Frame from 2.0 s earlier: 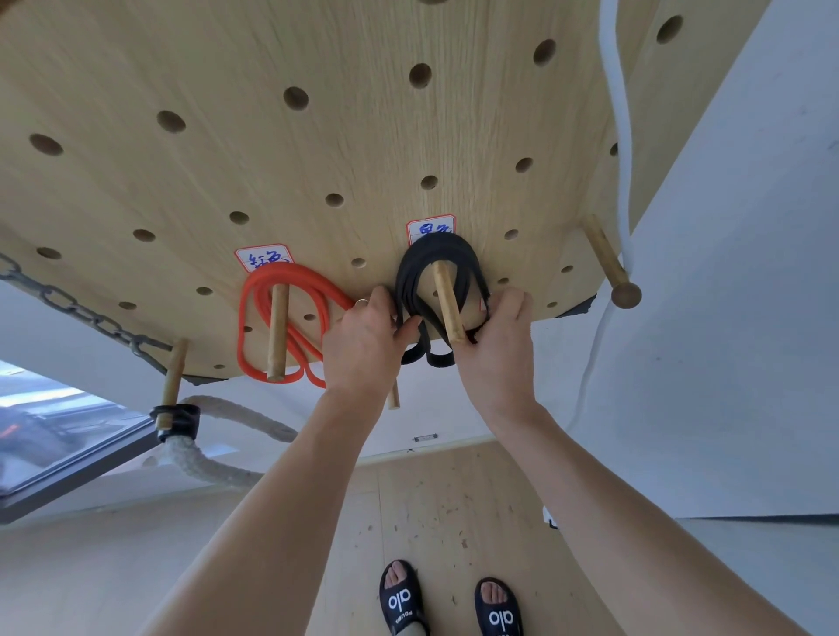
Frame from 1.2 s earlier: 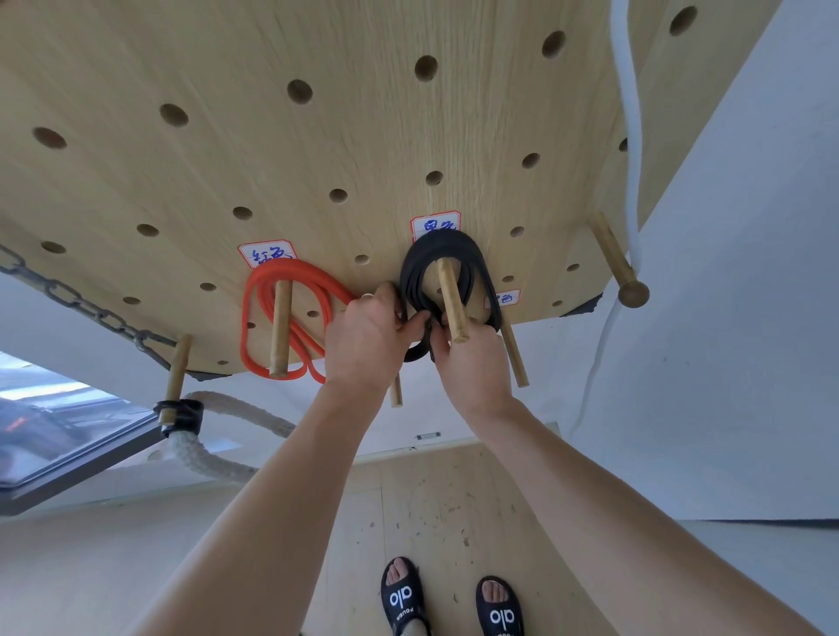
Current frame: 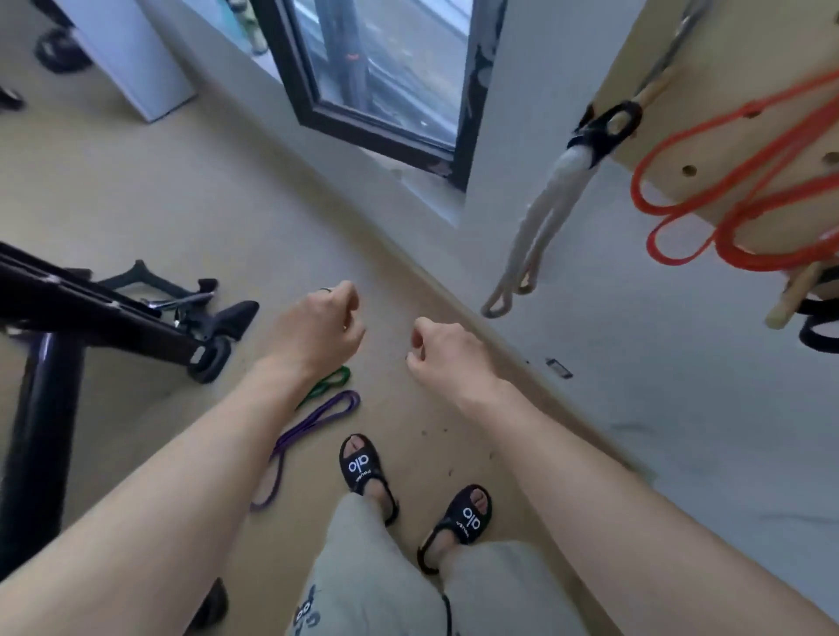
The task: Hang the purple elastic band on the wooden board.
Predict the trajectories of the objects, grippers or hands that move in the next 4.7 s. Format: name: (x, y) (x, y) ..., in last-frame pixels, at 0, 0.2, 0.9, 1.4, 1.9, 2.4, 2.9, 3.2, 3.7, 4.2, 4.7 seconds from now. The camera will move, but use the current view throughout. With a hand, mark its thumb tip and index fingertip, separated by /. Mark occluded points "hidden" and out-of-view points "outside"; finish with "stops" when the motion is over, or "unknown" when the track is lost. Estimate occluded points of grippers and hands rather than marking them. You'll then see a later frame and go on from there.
purple elastic band: (304, 428) (304, 428) (292, 437) (318, 416) (380, 341) (581, 350) outside outside outside outside outside
left hand: (354, 319)/(353, 307) (283, 357)/(282, 339) (305, 433)/(300, 417) (312, 420)/(308, 414) (371, 358)/(358, 341) (578, 343)/(584, 309) outside outside outside outside outside
right hand: (415, 348)/(420, 346) (335, 366)/(336, 353) (322, 422)/(310, 403) (334, 415)/(329, 408) (401, 348)/(397, 334) (611, 343)/(627, 336) outside outside outside outside outside

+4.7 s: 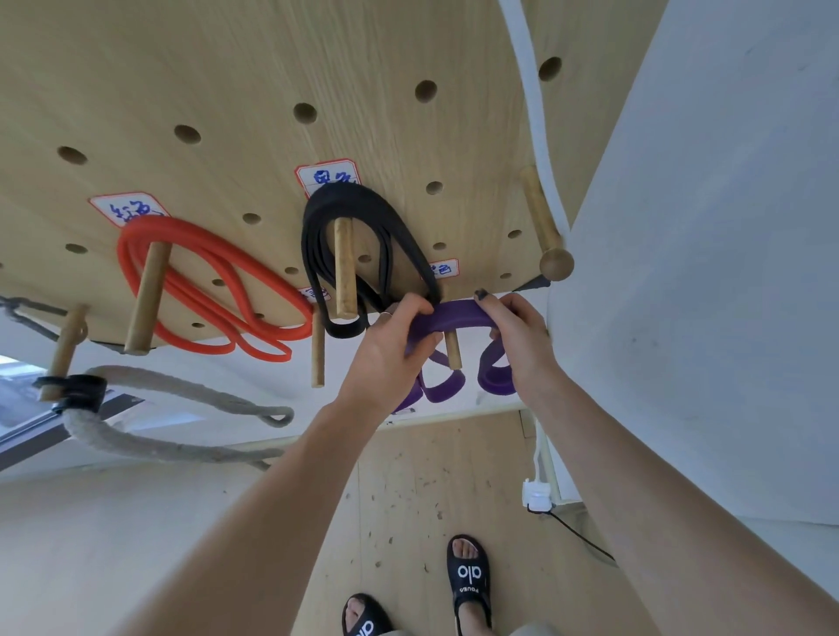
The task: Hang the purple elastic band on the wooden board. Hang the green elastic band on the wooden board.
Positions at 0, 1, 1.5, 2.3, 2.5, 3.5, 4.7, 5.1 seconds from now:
purple elastic band: (455, 341) (455, 328) (446, 329) (448, 328) (447, 330) (441, 323) hidden hidden
left hand: (434, 336)/(434, 318) (435, 328)/(429, 303) (429, 335)/(426, 307) (433, 328)/(437, 306) (436, 324)/(436, 305) (402, 345)/(407, 319) outside outside
right hand: (480, 294)/(487, 323) (484, 316)/(471, 295) (468, 324)/(448, 291) (477, 323)/(459, 301) (474, 325)/(456, 300) (452, 332)/(437, 287) outside outside

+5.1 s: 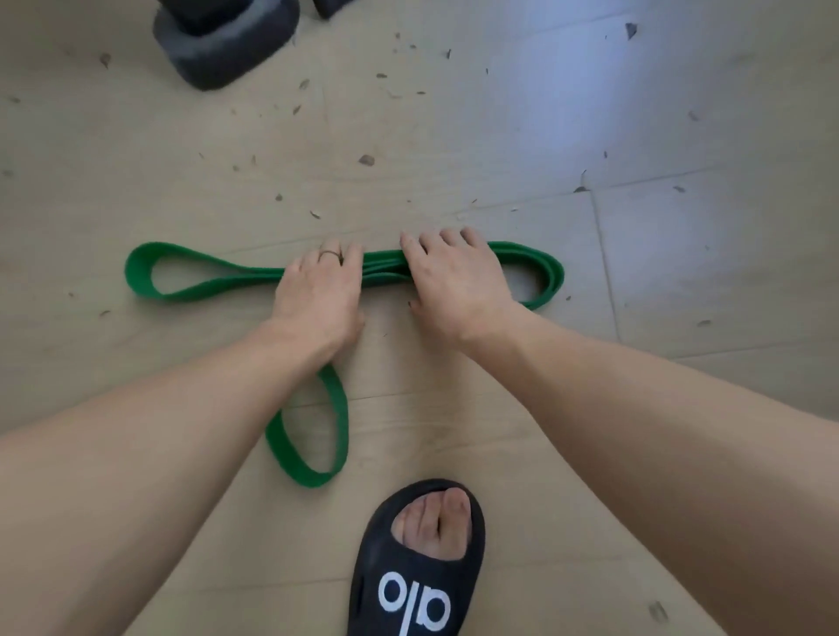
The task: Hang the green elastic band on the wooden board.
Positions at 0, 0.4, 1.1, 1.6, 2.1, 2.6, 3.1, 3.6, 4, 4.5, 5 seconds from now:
green elastic band: (354, 282) (484, 338) hidden hidden hidden hidden hidden hidden hidden hidden hidden
left hand: (351, 304)/(349, 253) (446, 323)/(451, 282) unknown
right hand: (421, 279)/(410, 236) (565, 316)/(575, 300) unknown

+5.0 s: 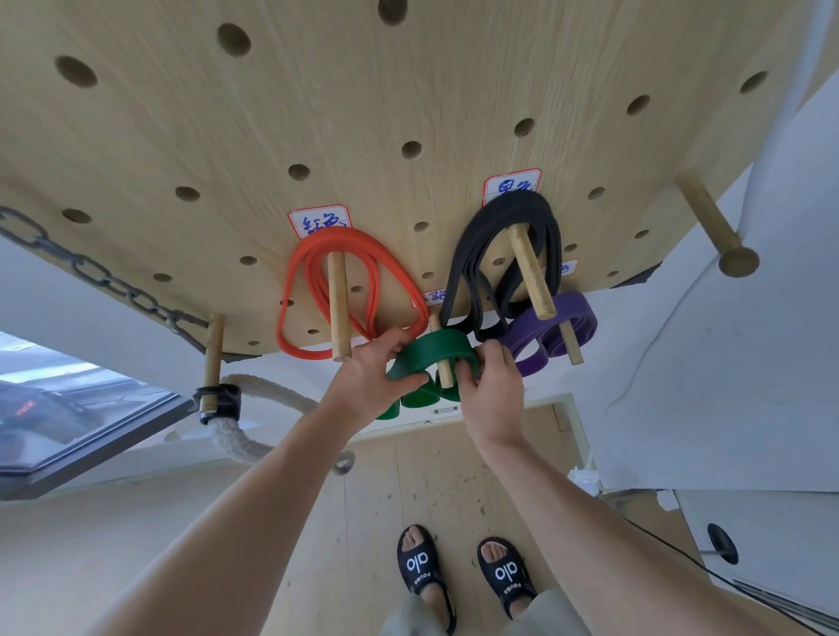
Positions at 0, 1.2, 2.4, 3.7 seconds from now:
green elastic band: (430, 365) (438, 352) (455, 354) (452, 351)
left hand: (423, 380)/(415, 346) (425, 357)/(418, 327) (415, 353)/(440, 317) (428, 335)/(432, 312)
right hand: (466, 361)/(472, 362) (458, 360)/(470, 346) (501, 400)/(494, 351) (470, 353)/(476, 349)

